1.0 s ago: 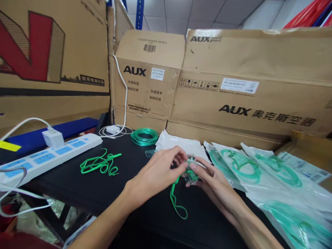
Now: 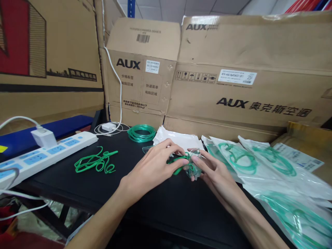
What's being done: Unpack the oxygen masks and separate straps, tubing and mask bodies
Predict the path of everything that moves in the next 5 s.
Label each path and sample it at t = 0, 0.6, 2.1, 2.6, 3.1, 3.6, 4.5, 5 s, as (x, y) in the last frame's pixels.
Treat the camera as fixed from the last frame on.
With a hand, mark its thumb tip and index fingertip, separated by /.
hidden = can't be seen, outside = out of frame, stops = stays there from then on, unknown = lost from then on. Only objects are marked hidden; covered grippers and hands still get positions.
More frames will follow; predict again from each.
clear green oxygen mask body: (193, 165) (200, 161) (194, 169) (193, 170) (195, 171) (194, 166) (191, 168) (184, 166)
green elastic strap: (181, 165) (182, 156) (180, 175) (173, 185) (169, 193) (171, 182) (178, 174) (182, 155)
left hand: (186, 161)/(186, 158) (174, 155)/(172, 161) (183, 161)/(187, 167) (181, 158)/(183, 164) (193, 172)/(191, 171) (188, 165)/(188, 167) (188, 159)/(188, 159) (181, 158)/(183, 158)
right hand: (193, 154)/(187, 148) (197, 151)/(195, 146) (192, 157)/(184, 157) (192, 159)/(183, 160) (192, 160)/(185, 163) (192, 161)/(189, 151) (196, 160)/(192, 154) (187, 158)/(186, 161)

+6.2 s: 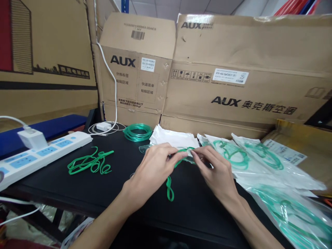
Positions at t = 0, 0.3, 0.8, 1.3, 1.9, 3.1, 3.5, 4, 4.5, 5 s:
clear green oxygen mask body: (181, 164) (181, 164) (181, 164) (181, 164) (189, 161) (198, 165) (193, 167) (193, 172) (197, 170) (199, 170)
green elastic strap: (174, 167) (174, 172) (188, 172) (115, 137) (84, 168) stops
small metal nose clip: hidden hidden hidden hidden hidden (191, 161) (187, 163) (187, 169) (189, 165) (191, 163)
left hand: (186, 155)/(181, 164) (185, 155)/(181, 163) (193, 158)/(194, 161) (112, 122)/(110, 125) (150, 160)/(152, 152) (192, 158)/(195, 162) (187, 159)/(188, 162) (185, 167)/(188, 162) (188, 161)/(185, 157) (189, 165)/(192, 170)
right hand: (194, 153)/(191, 155) (190, 161)/(184, 158) (200, 149)/(199, 152) (198, 150)/(197, 153) (192, 157)/(187, 161) (196, 163)/(188, 154) (195, 166)/(187, 156) (190, 170)/(185, 158) (194, 165)/(188, 152) (195, 164)/(190, 151)

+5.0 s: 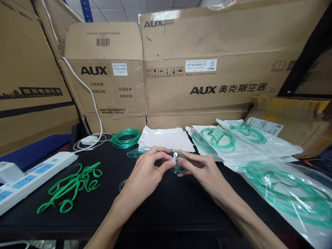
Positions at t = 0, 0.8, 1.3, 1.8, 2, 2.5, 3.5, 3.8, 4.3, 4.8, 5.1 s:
clear green oxygen mask body: (177, 164) (177, 164) (179, 167) (182, 163) (185, 162) (187, 163) (178, 174) (172, 182) (166, 187) (166, 182) (165, 182)
small metal nose clip: (174, 158) (175, 157) (174, 158) (172, 161) (174, 161) (171, 166) (166, 175) (161, 180) (152, 190) (124, 188) (123, 188)
left hand: (173, 160)/(177, 164) (173, 160)/(177, 164) (174, 161)/(174, 154) (175, 165)/(179, 152) (177, 166)/(180, 153) (178, 165)/(181, 152) (171, 178)/(178, 166) (164, 187)/(168, 172) (155, 195)/(156, 180) (130, 192)/(132, 183) (125, 194)/(131, 178)
right hand: (177, 158)/(173, 146) (177, 160)/(172, 148) (176, 157)/(169, 156) (175, 165)/(175, 156) (179, 168)/(177, 156) (181, 163)/(178, 159) (171, 174)/(173, 176) (165, 179)/(168, 184) (160, 189)/(163, 190) (166, 186)/(162, 173) (166, 188)/(162, 170)

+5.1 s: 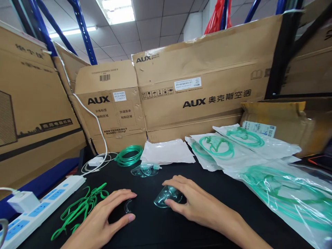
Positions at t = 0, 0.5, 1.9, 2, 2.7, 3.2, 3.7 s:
clear green oxygen mask body: (168, 197) (167, 197) (168, 197) (168, 197) (157, 160) (155, 165) (152, 170)
left hand: (130, 214)/(135, 196) (129, 213)/(134, 199) (118, 208)/(122, 209) (120, 209)/(125, 206) (144, 163)/(148, 161) (146, 166)/(149, 163) (146, 166)/(149, 164)
right hand: (169, 203)/(164, 185) (168, 202)/(164, 185) (168, 202)/(163, 186) (168, 201)/(164, 185) (158, 160)/(155, 152) (159, 164)/(156, 157) (158, 169)/(153, 166)

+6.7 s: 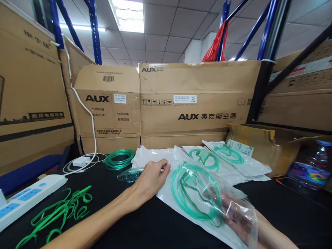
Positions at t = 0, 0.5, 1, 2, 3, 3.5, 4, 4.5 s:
clear and white plastic pouch: (202, 196) (174, 166) (157, 158) (158, 158) (160, 159) (164, 158) (159, 158) (159, 158)
coiled green tubing: (196, 192) (218, 193) (211, 198) (194, 212) (193, 214) (179, 214) (167, 211) (169, 216)
clear oxygen mask with green strap: (191, 180) (208, 179) (201, 181) (185, 186) (182, 189) (166, 202) (162, 201) (162, 211)
left hand: (169, 163)/(170, 172) (148, 146)/(147, 152) (147, 150)/(145, 144) (176, 175)/(178, 168) (157, 165)/(157, 159) (168, 157)/(168, 156) (174, 198)/(173, 199) (171, 200)/(166, 215)
right hand: (221, 194)/(213, 190) (231, 197)/(231, 200) unknown

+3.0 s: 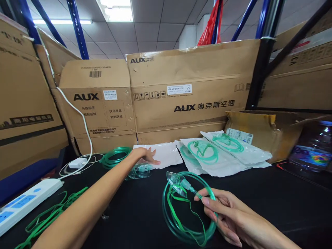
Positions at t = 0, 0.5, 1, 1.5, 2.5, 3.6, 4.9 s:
coiled green tubing: (190, 208) (176, 209) (164, 206) (166, 212) (171, 220) (182, 213) (113, 154)
clear oxygen mask with green strap: (177, 184) (163, 198) (158, 198) (159, 207) (137, 206) (123, 203) (123, 203)
left hand: (155, 160)/(155, 155) (164, 152)/(165, 151) (170, 194)/(170, 194) (168, 195)/(164, 211) (146, 204)/(147, 203) (175, 238)/(169, 234) (106, 157)/(113, 149)
right hand: (200, 195)/(196, 198) (180, 197)/(180, 194) (175, 201)/(168, 189) (172, 206)/(168, 198) (175, 199)/(170, 205) (198, 207)/(194, 197) (128, 153)/(125, 154)

